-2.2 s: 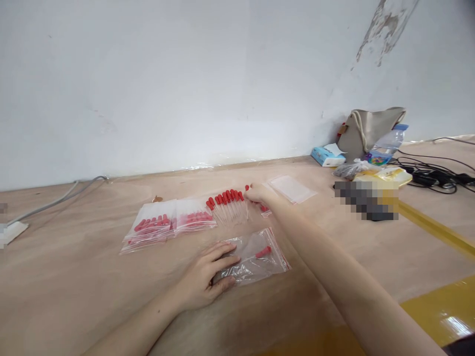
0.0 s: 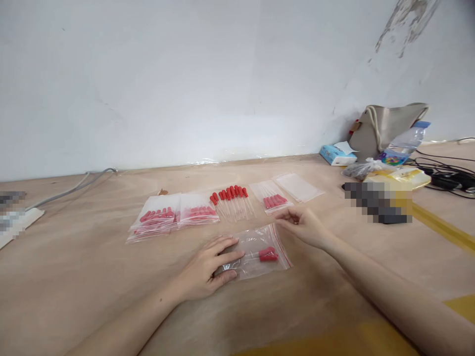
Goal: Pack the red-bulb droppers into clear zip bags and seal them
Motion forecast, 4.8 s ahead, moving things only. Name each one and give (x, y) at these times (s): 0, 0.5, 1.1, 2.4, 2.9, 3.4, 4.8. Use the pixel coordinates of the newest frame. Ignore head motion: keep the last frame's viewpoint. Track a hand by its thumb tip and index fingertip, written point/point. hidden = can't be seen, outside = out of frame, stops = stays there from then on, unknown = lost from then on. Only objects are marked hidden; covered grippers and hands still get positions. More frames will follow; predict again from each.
red-bulb dropper: (247, 199) (246, 197) (302, 219) (256, 247) (252, 242) (252, 242) hidden
red-bulb dropper: hidden hidden hidden (244, 198) (244, 198) (254, 191) (257, 245)
left hand: (234, 273)/(244, 253) (235, 272)/(245, 254) (234, 271)/(244, 254) (235, 270)/(243, 244) (235, 273)/(244, 253) (235, 272)/(245, 252) (234, 270)/(245, 246)
right hand: (275, 221)/(273, 221) (236, 196)/(241, 194) (301, 213)/(311, 201) (276, 240)/(268, 240) (253, 199)/(252, 194) (252, 191)/(250, 183) (276, 241)/(269, 234)

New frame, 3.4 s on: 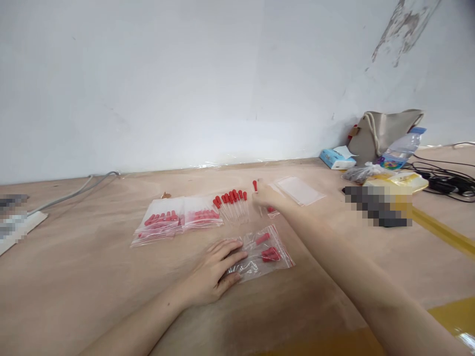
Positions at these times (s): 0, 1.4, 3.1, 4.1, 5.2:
red-bulb dropper: (257, 195) (261, 248) hidden hidden hidden
red-bulb dropper: hidden (246, 202) (250, 197) (292, 228) (262, 250)
right hand: (254, 195)/(252, 186) (280, 244)/(272, 237) (248, 198)/(247, 194) (291, 226)/(298, 214) (277, 243)/(276, 238)

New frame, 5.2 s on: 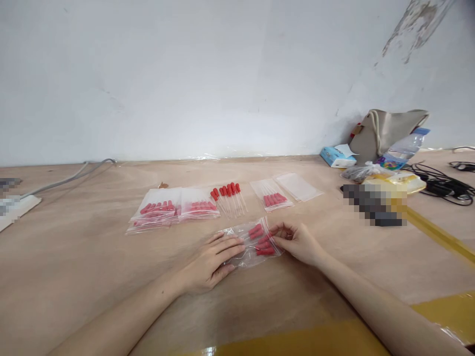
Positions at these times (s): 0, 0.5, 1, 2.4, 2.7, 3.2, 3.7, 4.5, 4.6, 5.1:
clear zip bag: (249, 244) (255, 245) (279, 192) (284, 189) (284, 189) hidden hidden hidden hidden hidden
clear zip bag: hidden hidden hidden (267, 197) (253, 228) (251, 255) (251, 250) (248, 246) stops
red-bulb dropper: hidden hidden (239, 195) (239, 195) (239, 195) (239, 195) (256, 203) (288, 218) (288, 218) (270, 241)
left hand: (233, 265)/(248, 249) (234, 267)/(249, 249) (232, 263)/(242, 237) (229, 255)/(236, 229) (231, 260)/(244, 239) (235, 268)/(243, 257) (232, 264)/(244, 249) (231, 261)/(241, 243) (231, 262)/(241, 242) (232, 262)/(241, 239)
right hand: (272, 237)/(271, 232) (267, 234)/(270, 236) (297, 192)/(299, 192) (270, 198)/(271, 201) (252, 252)/(253, 244) (260, 201)/(258, 203) unknown

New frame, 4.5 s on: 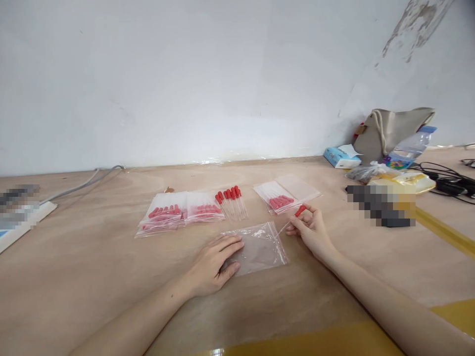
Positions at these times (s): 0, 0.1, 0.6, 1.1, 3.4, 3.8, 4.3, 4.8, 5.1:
red-bulb dropper: (292, 220) (293, 220) (275, 243) (275, 240) (258, 250) stops
red-bulb dropper: hidden hidden hidden (242, 199) (242, 197) (281, 198) (292, 219) (273, 234) (258, 241)
left hand: (237, 264)/(246, 245) (237, 264)/(246, 245) (238, 264)/(246, 241) (238, 265)/(246, 239) (233, 261)/(241, 241) (233, 262)/(241, 240) (235, 260)/(241, 238) (234, 260)/(239, 231) (234, 260)/(239, 231)
right hand: (290, 216)/(303, 207) (291, 216)/(303, 209) (282, 247)/(289, 241) (283, 243)/(289, 236) (240, 197)/(240, 190) (278, 198)/(282, 177) (289, 214)/(297, 207) (281, 238)/(275, 231) (278, 245)/(275, 243)

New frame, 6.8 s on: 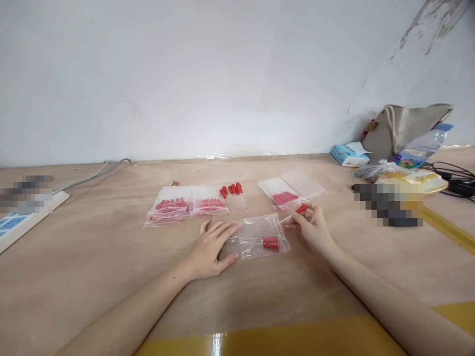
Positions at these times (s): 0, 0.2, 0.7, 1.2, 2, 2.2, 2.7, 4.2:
red-bulb dropper: (293, 215) (278, 225) (259, 231) (259, 233) (259, 233) (259, 233) (259, 233) hidden
red-bulb dropper: hidden hidden (242, 195) (242, 195) (305, 198) (307, 210) (298, 214) (257, 231)
left hand: (237, 254)/(243, 227) (236, 254)/(243, 225) (237, 254)/(243, 226) (237, 255)/(234, 242) (237, 255)/(242, 234) stops
right hand: (292, 211)/(303, 206) (286, 222)/(291, 220) (278, 231)/(272, 228) (246, 194)/(247, 193) (303, 194)/(309, 182) (309, 204)/(315, 196) (297, 210)/(304, 203) (249, 196)/(249, 193)

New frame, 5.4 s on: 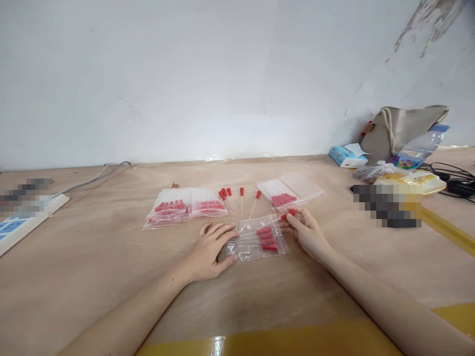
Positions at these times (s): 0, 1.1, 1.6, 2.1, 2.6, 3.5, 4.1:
clear zip bag: (256, 237) (257, 238) (257, 236) (258, 237) (282, 196) stops
clear zip bag: hidden hidden hidden hidden hidden (307, 184) (248, 239)
red-bulb dropper: (282, 219) (256, 230) hidden hidden hidden hidden hidden
right hand: (288, 214)/(290, 213) (268, 222)/(268, 222) (272, 220)/(270, 224) (271, 228)/(270, 223) (302, 189)/(307, 194) (309, 188)/(315, 191) (259, 261)/(254, 252)

